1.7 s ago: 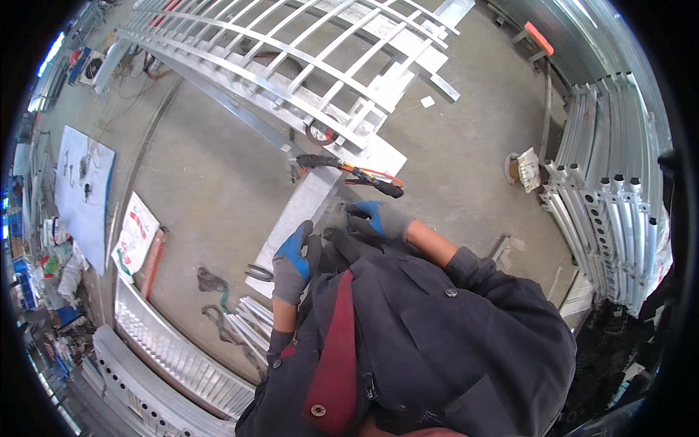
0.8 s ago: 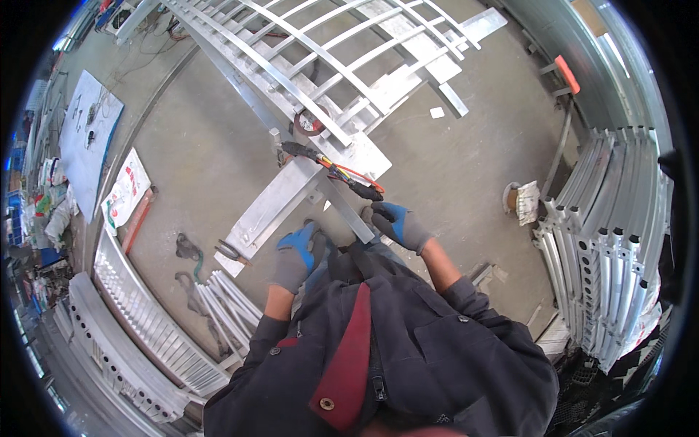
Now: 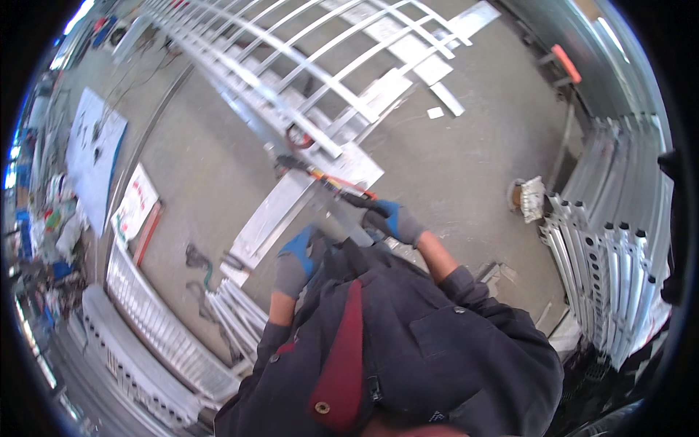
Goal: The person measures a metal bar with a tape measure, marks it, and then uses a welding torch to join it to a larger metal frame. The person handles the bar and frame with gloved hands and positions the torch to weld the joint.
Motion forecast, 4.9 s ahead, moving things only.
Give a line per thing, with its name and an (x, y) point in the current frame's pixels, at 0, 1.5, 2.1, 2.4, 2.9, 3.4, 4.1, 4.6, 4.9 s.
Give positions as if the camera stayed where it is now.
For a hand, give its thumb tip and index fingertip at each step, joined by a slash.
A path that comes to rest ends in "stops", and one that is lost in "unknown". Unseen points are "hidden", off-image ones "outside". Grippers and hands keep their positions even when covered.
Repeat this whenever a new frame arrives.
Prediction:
silver welding torch with black and orange cable: (284, 163) (283, 164) (542, 190) (591, 236) (520, 166) (525, 118) (429, 129) (436, 146) hidden
left hand: (321, 241)/(316, 229) (267, 280)/(263, 270) (322, 265)/(318, 253) (355, 248)/(352, 235) (469, 209)/(458, 182) (511, 158)/(500, 155) (443, 145)/(441, 150) (435, 145)/(432, 146) (428, 133)/(424, 137)
right hand: (370, 216)/(361, 200) (305, 185)/(312, 169) (510, 215)/(518, 205) (560, 246)/(557, 235) (492, 188)/(487, 185) (501, 128)/(495, 132) (500, 98)/(494, 105) (455, 7)/(450, 10) (423, 15)/(422, 20)

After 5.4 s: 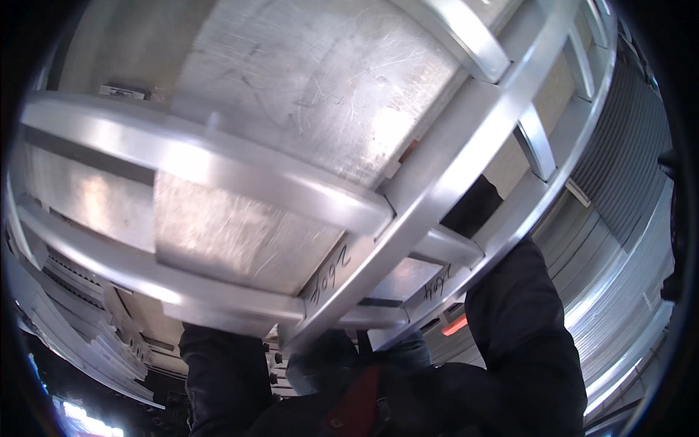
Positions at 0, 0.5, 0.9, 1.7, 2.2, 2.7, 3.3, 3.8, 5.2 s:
silver welding torch with black and orange cable: hidden hidden hidden (623, 268) (639, 325) (613, 292) (624, 254) (636, 207) hidden
left hand: (203, 252)/(202, 245) (199, 267)/(199, 260) (194, 280)/(195, 269) (357, 392)/(355, 376) (420, 391)/(416, 378) (450, 361)/(445, 352) (511, 321)/(505, 312) (562, 252)/(546, 235) (647, 99)/(639, 86)
right hand: (422, 131)/(417, 132) (438, 130)/(433, 136) (451, 104)/(442, 114) (624, 261)/(618, 255) (631, 318)/(633, 306) (601, 297)/(602, 286) (626, 248)/(623, 244) (630, 213)/(624, 208) unknown

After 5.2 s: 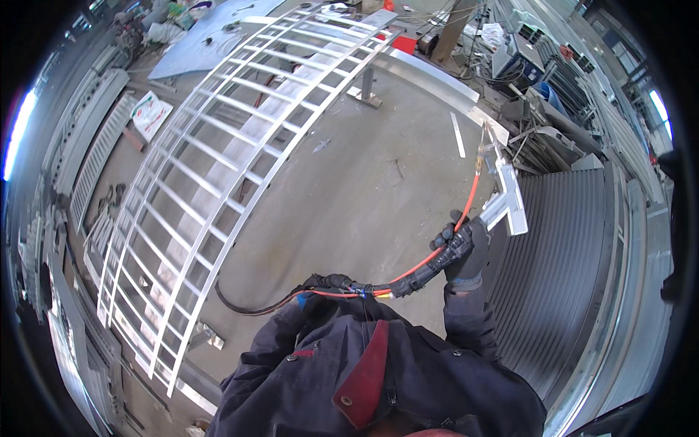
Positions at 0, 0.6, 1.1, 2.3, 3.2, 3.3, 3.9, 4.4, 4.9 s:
silver welding torch with black and orange cable: (501, 202) (504, 80) (495, 48) (577, 101) (521, 97) (516, 101) (511, 42) (483, 7) (435, 2)
left hand: (321, 303)/(318, 294) (441, 176)/(448, 173) (457, 119)/(458, 118) (543, 127)/(539, 129) (538, 127)/(534, 129) (538, 137)/(534, 138) (519, 82)/(510, 83) (503, 34)/(496, 32) (465, 15)/(461, 20)
right hand: (479, 225)/(454, 214) (485, 99)/(469, 89) (490, 56)/(483, 55) (572, 104)/(565, 102) (526, 107)/(524, 110) (521, 111)/(522, 113) (507, 46)/(505, 48) (488, 13)/(483, 13) (440, 2)/(438, 7)

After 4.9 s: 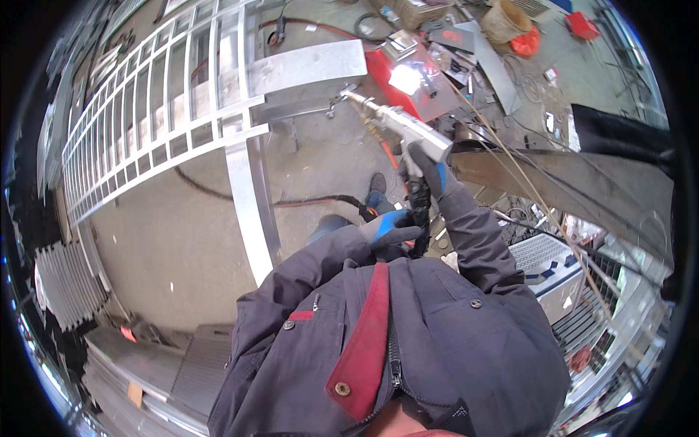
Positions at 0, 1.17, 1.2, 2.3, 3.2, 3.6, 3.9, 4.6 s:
silver welding torch with black and orange cable: (411, 135) (394, 81) (393, 82) (435, 82) (256, 280) (291, 322) (289, 301) (286, 297)
left hand: (419, 234)/(424, 219) (320, 172)/(320, 172) (322, 173)/(322, 173) (353, 161)/(351, 165) (305, 294)/(314, 281) (331, 317)/(337, 310) (332, 320)/(338, 311) (325, 321)/(332, 319)
right hand: (410, 148)/(400, 152) (392, 87)/(391, 93) (390, 89)/(390, 90) (434, 95)/(428, 92) (267, 293)/(268, 290) (301, 335)/(302, 318) (298, 311)/(306, 303) (288, 301)/(297, 296)

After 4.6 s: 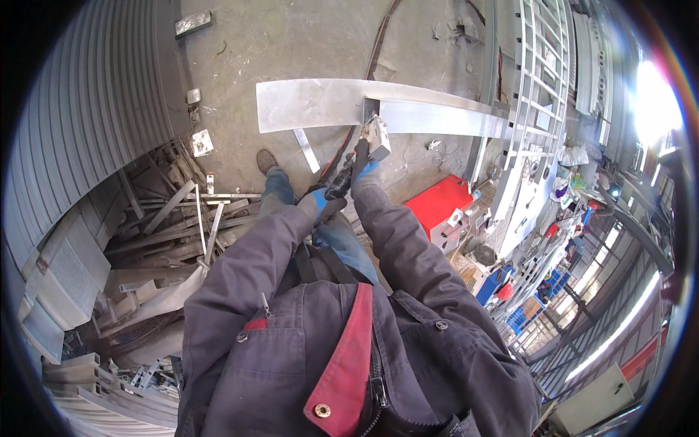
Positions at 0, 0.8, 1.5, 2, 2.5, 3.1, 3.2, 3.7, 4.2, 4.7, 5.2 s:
silver welding torch with black and orange cable: (374, 140) (372, 131) (383, 146) (502, 213) (524, 271) (537, 236) (537, 226) (520, 188) (516, 190) (520, 191) (525, 188)
left hand: (346, 202)/(339, 206) (344, 191)/(336, 197) (367, 220)/(359, 212) (450, 284)/(451, 264) (477, 233)/(471, 227) (496, 179)/(490, 180) (493, 176)/(487, 177) (488, 178)/(481, 179) (492, 158)/(485, 154) (493, 153)/(495, 157) (491, 153)/(490, 154)
right hand: (363, 139)/(353, 144) (361, 128)/(353, 139) (380, 148)/(366, 151) (517, 246)/(485, 214) (527, 287)/(519, 267) (539, 246)/(528, 231) (539, 233)/(530, 219) (523, 193)/(514, 186) (515, 192)/(506, 188) (515, 197)/(511, 196) (532, 194)/(529, 195)

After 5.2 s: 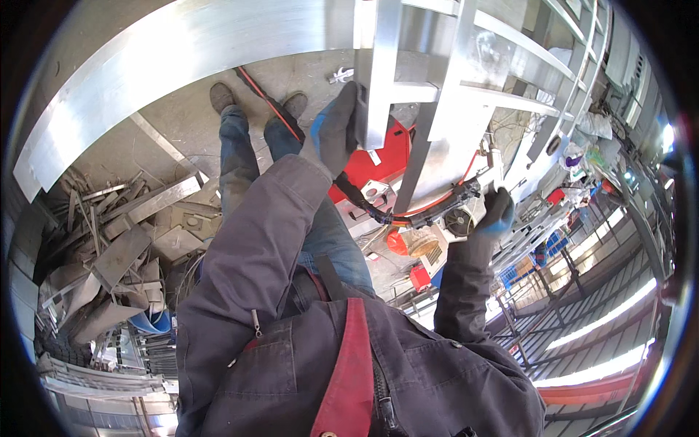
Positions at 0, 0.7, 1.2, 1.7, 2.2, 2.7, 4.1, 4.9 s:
left hand: (352, 94)/(370, 94) (351, 86)/(387, 95) (352, 87)/(385, 97) (351, 87)/(383, 97) (360, 95)/(384, 100) (388, 108)/(390, 97) (357, 87)/(389, 101) (351, 88)/(370, 90)
right hand: (503, 192)/(496, 190) (481, 82)/(480, 112) (485, 81)/(485, 114) (482, 80)/(483, 114) (479, 83)/(481, 114) (484, 83)/(481, 115) (480, 83)/(480, 115) (475, 79)/(476, 113)

